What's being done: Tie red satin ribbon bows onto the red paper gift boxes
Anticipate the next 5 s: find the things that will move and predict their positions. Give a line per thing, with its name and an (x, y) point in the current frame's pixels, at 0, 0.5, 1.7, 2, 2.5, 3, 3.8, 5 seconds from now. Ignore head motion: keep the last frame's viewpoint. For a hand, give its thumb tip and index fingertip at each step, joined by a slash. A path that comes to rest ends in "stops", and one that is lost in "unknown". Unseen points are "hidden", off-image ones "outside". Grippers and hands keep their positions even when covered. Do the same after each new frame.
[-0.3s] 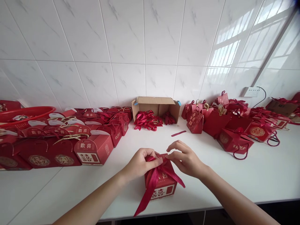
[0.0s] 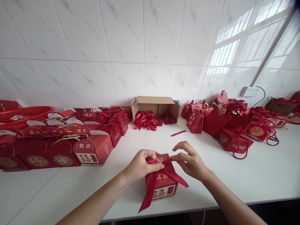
red paper gift box: (161, 179) (161, 179) (162, 181) (162, 182) (162, 181) (163, 182) (159, 185) (207, 130)
red satin ribbon: (162, 166) (162, 166) (163, 167) (163, 167) (163, 167) (164, 168) (159, 169) (211, 124)
left hand: (164, 167)/(155, 168) (164, 159)/(159, 166) (165, 168)/(160, 168) (165, 168)/(160, 169) (164, 165)/(158, 169) (164, 167)/(156, 169) (157, 154)/(159, 163) (150, 150)/(148, 142)
right hand: (177, 156)/(173, 161) (177, 156)/(173, 160) (173, 162)/(173, 155) (172, 159)/(166, 154) (173, 161)/(169, 159) (175, 160)/(167, 149) (166, 159)/(163, 159) (201, 165)/(202, 157)

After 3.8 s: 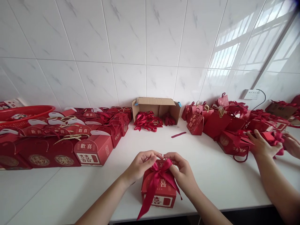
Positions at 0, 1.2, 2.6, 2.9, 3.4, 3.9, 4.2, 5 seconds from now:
red paper gift box: (159, 187) (208, 133) stops
red satin ribbon: (159, 171) (211, 126) stops
red satin ribbon: hidden hidden (143, 135) (151, 139) (152, 136) (164, 129) (176, 141) (182, 148)
left hand: (157, 156)/(159, 165) (150, 152)/(148, 143) (158, 143)/(159, 144) (151, 133)/(150, 133) (153, 130)/(150, 131) (163, 140)/(162, 146) (179, 163)/(175, 172) unknown
right hand: (166, 161)/(163, 160) (201, 168)/(202, 159) (156, 131)/(155, 136) (158, 131)/(156, 136) (155, 128)/(157, 140) (169, 117)/(169, 117) (174, 114)/(175, 114) (185, 109)/(189, 108)

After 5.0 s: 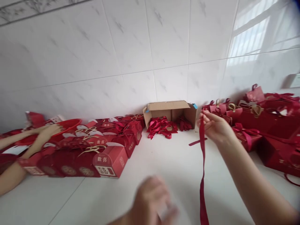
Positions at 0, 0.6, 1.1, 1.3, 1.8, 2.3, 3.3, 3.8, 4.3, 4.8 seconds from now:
red paper gift box: (110, 161) (146, 170) (175, 162) stops
red satin ribbon: (203, 162) (196, 170) (204, 177) (203, 175) (198, 176) (196, 177) (182, 149) (186, 155) (186, 158) (188, 158)
right hand: (201, 113)/(206, 111) (190, 123)/(192, 121) (186, 143)/(191, 139) (184, 146)/(190, 141) (182, 147)/(188, 143) (178, 145)/(184, 143) (201, 115)/(201, 118) (187, 129)/(184, 125) (170, 142)/(170, 148) (168, 142)/(167, 148)

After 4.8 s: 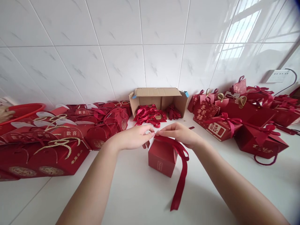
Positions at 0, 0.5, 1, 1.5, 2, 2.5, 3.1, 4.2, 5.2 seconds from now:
red paper gift box: (163, 156) (162, 156) (162, 156) (162, 156) (161, 155) (162, 155) (161, 153) (161, 188) (161, 188)
red satin ribbon: (180, 150) (171, 142) (164, 140) (164, 140) (161, 144) (161, 142) (161, 136) (163, 143) (163, 163)
left hand: (155, 135)/(156, 137) (120, 104)/(117, 105) (152, 141)/(149, 140) (146, 144)/(136, 149) (147, 150)/(139, 154) (150, 148)/(145, 149) (142, 166)/(147, 150) (130, 112)/(129, 121) (142, 98)/(143, 100)
right hand: (158, 133)/(157, 140) (185, 136)/(184, 135) (175, 148)/(175, 144) (181, 142)/(186, 146) (176, 149)/(183, 152) (176, 145)/(177, 146) (176, 161)/(173, 145) (194, 113)/(190, 115) (200, 89)/(194, 101)

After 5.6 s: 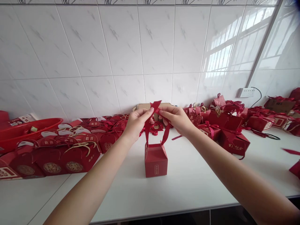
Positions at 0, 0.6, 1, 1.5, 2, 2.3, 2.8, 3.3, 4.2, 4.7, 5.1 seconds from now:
red satin ribbon: (155, 116) (152, 123) (152, 123) (156, 134) (157, 150) (156, 150) (156, 151) (157, 151) stops
left hand: (154, 109)/(152, 118) (150, 118)/(149, 113) (148, 118)/(149, 116) (129, 127)/(128, 123) (127, 152)/(129, 151) (151, 150)/(151, 145) (152, 151)/(144, 147) (154, 153)/(143, 156) (150, 147)/(144, 156) (149, 149)/(143, 157) (149, 149)/(143, 154)
right hand: (159, 111)/(157, 112) (161, 121)/(152, 124) (160, 122)/(154, 124) (184, 129)/(185, 136) (187, 145)/(188, 142) (159, 155)/(156, 142) (162, 147)/(162, 143) (163, 149)/(172, 157) (166, 147)/(177, 152) (167, 148)/(177, 153) (174, 147)/(177, 148)

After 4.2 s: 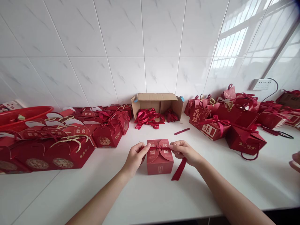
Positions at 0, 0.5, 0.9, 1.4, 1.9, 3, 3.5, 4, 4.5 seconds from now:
red satin ribbon: (159, 149) (160, 150) (160, 148) (168, 138) (171, 138) (163, 138) (163, 140) (162, 142) (161, 146)
left hand: (150, 145)/(143, 154) (150, 146)/(142, 155) (149, 147)/(143, 153) (169, 140)/(170, 141) (172, 142)/(171, 146) (160, 137)/(159, 130) (162, 137)/(157, 129) (165, 136)/(159, 132) (154, 144)/(148, 149)
right hand: (170, 146)/(182, 151) (171, 147)/(182, 152) (179, 145)/(183, 147) (175, 136)/(173, 138) (183, 131)/(177, 131) (178, 135)/(172, 133) (168, 141)/(165, 139) (161, 145)/(163, 152) (165, 147)/(162, 152)

